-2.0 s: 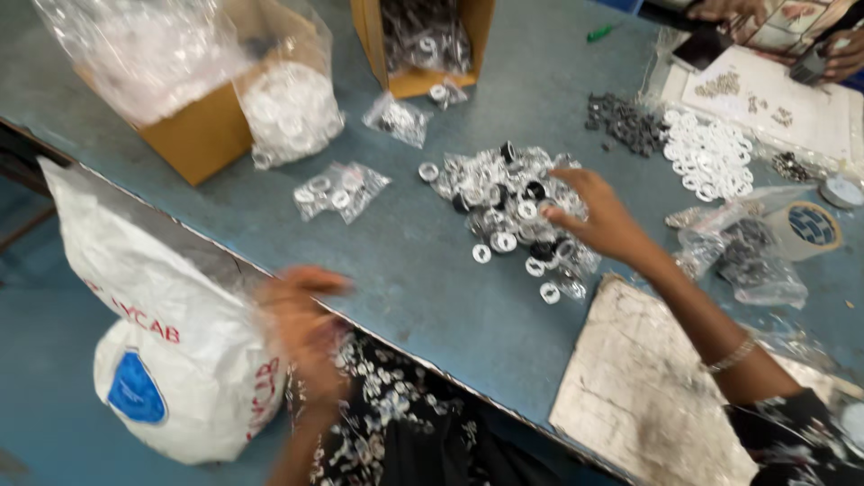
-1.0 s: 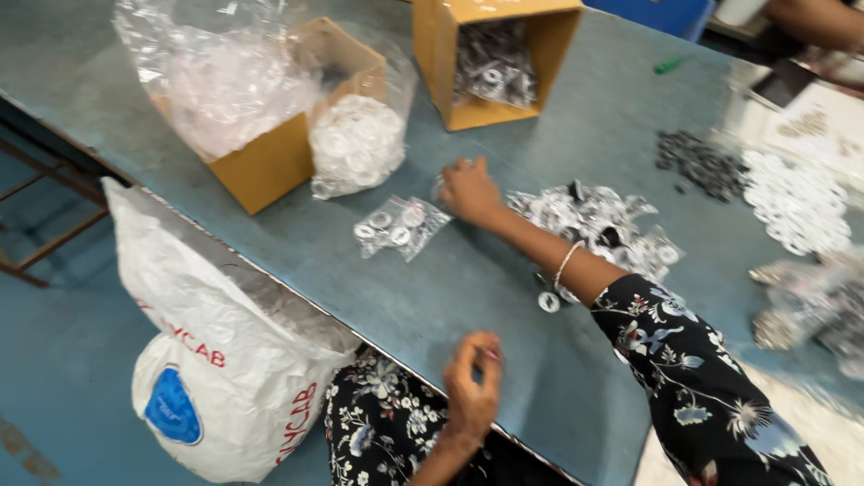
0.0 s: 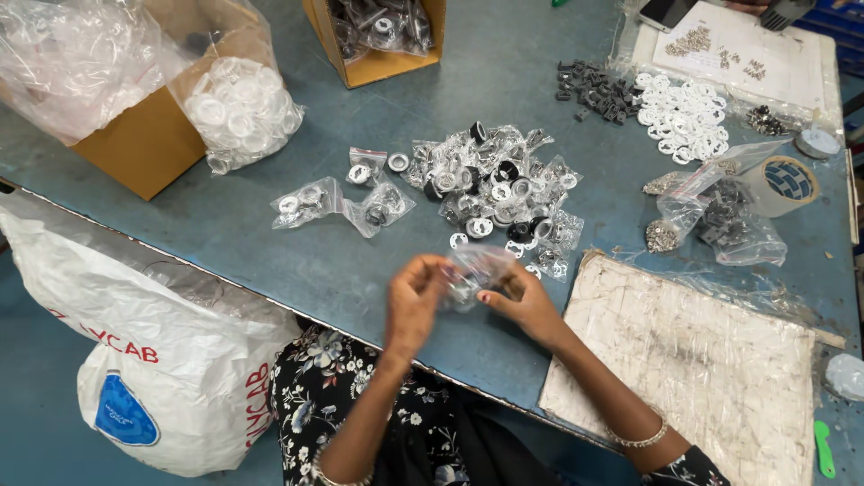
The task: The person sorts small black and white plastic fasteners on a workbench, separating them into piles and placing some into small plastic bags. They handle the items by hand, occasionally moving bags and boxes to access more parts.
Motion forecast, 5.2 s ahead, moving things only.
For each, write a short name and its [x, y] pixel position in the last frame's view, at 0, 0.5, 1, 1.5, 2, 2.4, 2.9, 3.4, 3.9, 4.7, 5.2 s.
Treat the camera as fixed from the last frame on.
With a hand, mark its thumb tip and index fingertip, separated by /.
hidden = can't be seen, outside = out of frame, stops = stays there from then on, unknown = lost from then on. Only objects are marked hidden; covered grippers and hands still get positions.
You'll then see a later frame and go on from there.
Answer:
clear zip bag of ring parts: [474, 274] [481, 293] [483, 283] [481, 281] [495, 279] [484, 287] [494, 264] [530, 227] [536, 219] [526, 241] [538, 229]
left hand: [446, 262]/[451, 265] [456, 291]/[458, 288] [490, 297]/[490, 296] [496, 300]/[486, 299] [483, 287]/[476, 294] [467, 281]/[446, 265] [469, 259]/[461, 250] [479, 267]/[474, 247] [480, 266]/[480, 256] [506, 260]/[509, 252] [503, 246]/[500, 246]
right hand: [483, 297]/[481, 259] [503, 296]/[494, 279] [497, 282]/[495, 297] [495, 284]/[499, 297] [502, 290]/[511, 302] [500, 299]/[517, 309] [527, 255]/[510, 262] [546, 213]/[549, 211] [561, 193]/[563, 192] [559, 219]/[549, 227] [586, 215]/[578, 219]

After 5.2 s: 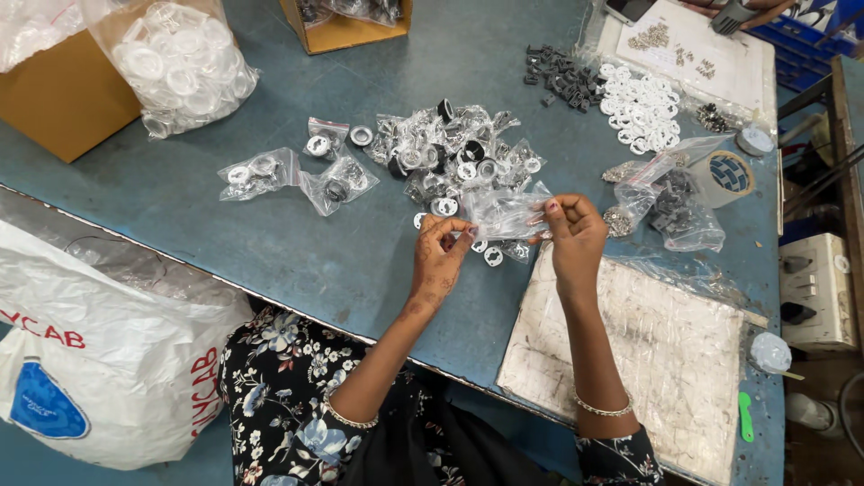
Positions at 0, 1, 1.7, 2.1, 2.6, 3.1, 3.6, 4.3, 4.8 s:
clear zip bag of ring parts: [508, 215] [345, 247] [307, 253] [378, 275] [393, 307] [396, 305] [394, 303] [410, 262] [438, 254]
clear zip bag of ring parts: [337, 185] [337, 185] [376, 245] [440, 278] [410, 282] [408, 274] [421, 287] [459, 270] [521, 214]
left hand: [472, 232]/[469, 231] [344, 236]/[351, 226] [345, 232]/[326, 198] [414, 288]/[414, 279] [426, 307]/[422, 307] [425, 304]/[420, 305] [413, 288]/[398, 296] [432, 257]/[426, 251] [459, 249]/[451, 236]
right hand: [555, 201]/[547, 205] [423, 256]/[411, 246] [408, 225]/[407, 216] [439, 265]/[434, 260] [424, 303]/[426, 306] [431, 292]/[427, 306] [437, 296]/[443, 314] [488, 279]/[455, 270] [559, 195]/[556, 196]

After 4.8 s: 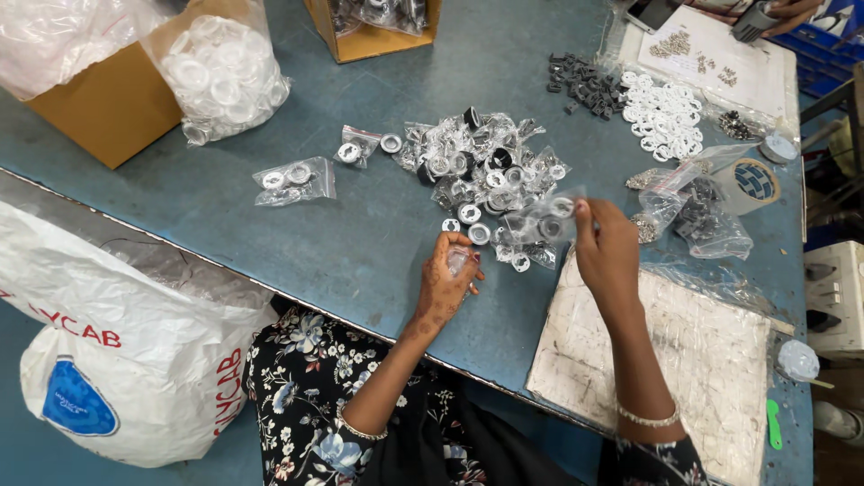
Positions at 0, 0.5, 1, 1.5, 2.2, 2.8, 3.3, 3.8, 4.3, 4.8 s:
clear zip bag of ring parts: [458, 261] [461, 262] [407, 260] [349, 250] [396, 292] [416, 291] [411, 292] [419, 296] stops
clear zip bag of ring parts: [543, 223] [535, 196] [421, 226] hidden hidden hidden hidden hidden hidden hidden
small clear zip bag of ring parts: [356, 147] [356, 147] [356, 147] [363, 157] [442, 253] [423, 258] [424, 258] [426, 260] [428, 260] [429, 269]
left hand: [478, 256]/[471, 244] [481, 261]/[475, 249] [411, 246]/[399, 208] [328, 241]/[341, 241] [420, 263]/[424, 259] [437, 271]/[431, 277] [428, 270]/[430, 269] [434, 272]/[433, 270] [434, 273]/[426, 267] [425, 273]/[427, 275]
right hand: [582, 204]/[578, 205] [563, 183]/[570, 184] [427, 273]/[422, 259] [361, 175]/[357, 151] [464, 242]/[449, 237] [438, 264]/[433, 263] [443, 259]/[434, 264] [444, 259]/[437, 264] [441, 260]/[436, 262] [442, 268]/[435, 279]

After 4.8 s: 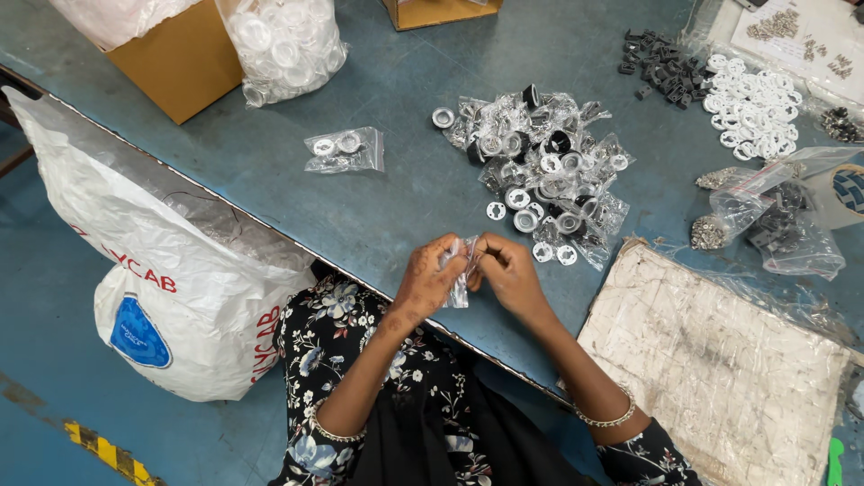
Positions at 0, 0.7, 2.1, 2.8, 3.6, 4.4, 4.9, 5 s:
clear zip bag of ring parts: [455, 283] [438, 254] [434, 214] [465, 238] [471, 220] [446, 255] [390, 255] [388, 252]
small clear zip bag of ring parts: [468, 252] [455, 225] [525, 205] [514, 207] [556, 200] hidden hidden hidden
left hand: [463, 257]/[465, 259] [452, 233]/[451, 219] [446, 189]/[437, 183] [487, 219]/[484, 208] [497, 200]/[492, 198] [455, 223]/[467, 204] [381, 224]/[391, 233] [380, 217]/[389, 230]
right hand: [480, 254]/[472, 265] [492, 232]/[471, 223] [541, 209]/[532, 202] [520, 217]/[526, 215] [563, 204]/[569, 203] [476, 254]/[469, 235] [391, 176]/[404, 146] [379, 180]/[383, 134]

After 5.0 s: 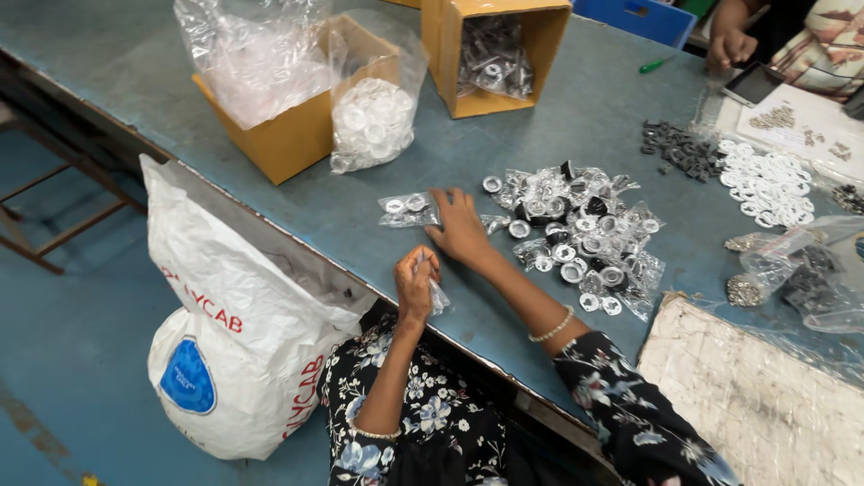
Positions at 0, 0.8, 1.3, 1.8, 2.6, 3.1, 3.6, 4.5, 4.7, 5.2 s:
clear zip bag of ring parts: [433, 289] [496, 283] [483, 283] [495, 280] [496, 222] [503, 237] [498, 236] [502, 252] [507, 245] [309, 97]
clear zip bag of ring parts: [410, 209] [492, 246] [498, 250] [510, 251] [535, 222] [535, 204] [546, 205] hidden hidden hidden
left hand: [428, 258]/[435, 269] [504, 282]/[499, 268] [506, 282]/[500, 280] [506, 273]/[495, 268] [515, 216]/[508, 214] [510, 234]/[508, 223] [510, 231]/[507, 224] [502, 232]/[518, 213] [503, 248]/[519, 236] [255, 54]/[271, 68]
right hand: [428, 227]/[434, 189] [520, 268]/[503, 270] [511, 272]/[506, 277] [520, 272]/[520, 286] [585, 238]/[570, 237] [576, 194]/[569, 187] [595, 188]/[586, 184] [502, 278]/[500, 263] [502, 273]/[505, 260] [465, 313]/[462, 297]

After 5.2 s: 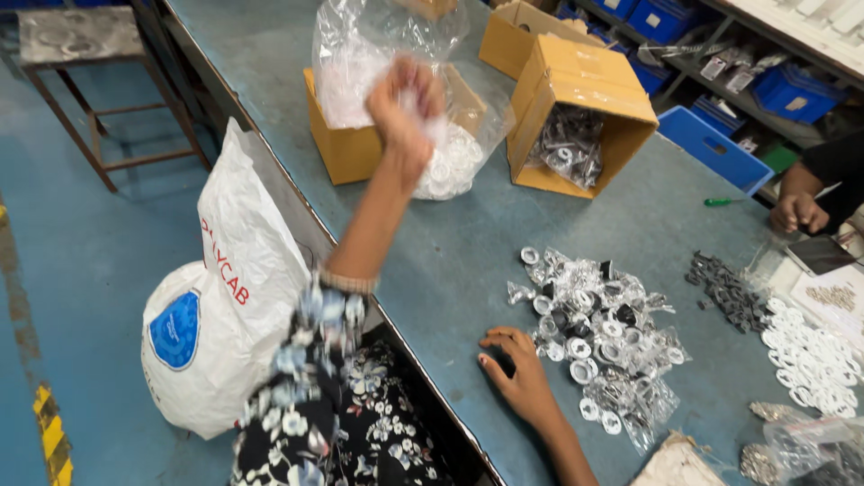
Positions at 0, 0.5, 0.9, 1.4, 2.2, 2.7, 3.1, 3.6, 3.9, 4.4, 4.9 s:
tiny clear packet of metal parts: [518, 292] [518, 292] [518, 292] [518, 292] [518, 292] [518, 292] [518, 292] [514, 269] [500, 251] [493, 253] [495, 260]
left hand: [396, 72]/[404, 86] [371, 30]/[355, 19] [351, 52]/[339, 45] [357, 61]/[348, 57] [353, 55]/[347, 54] unknown
right hand: [482, 358]/[484, 342] [481, 372]/[485, 356] [484, 360]/[489, 346] [476, 357]/[478, 342] [477, 349]/[477, 335] [482, 329]/[482, 317] [530, 307]/[532, 295] [552, 288]/[560, 276] [555, 285]/[567, 275] [538, 298]/[541, 271] [547, 272]/[553, 266]

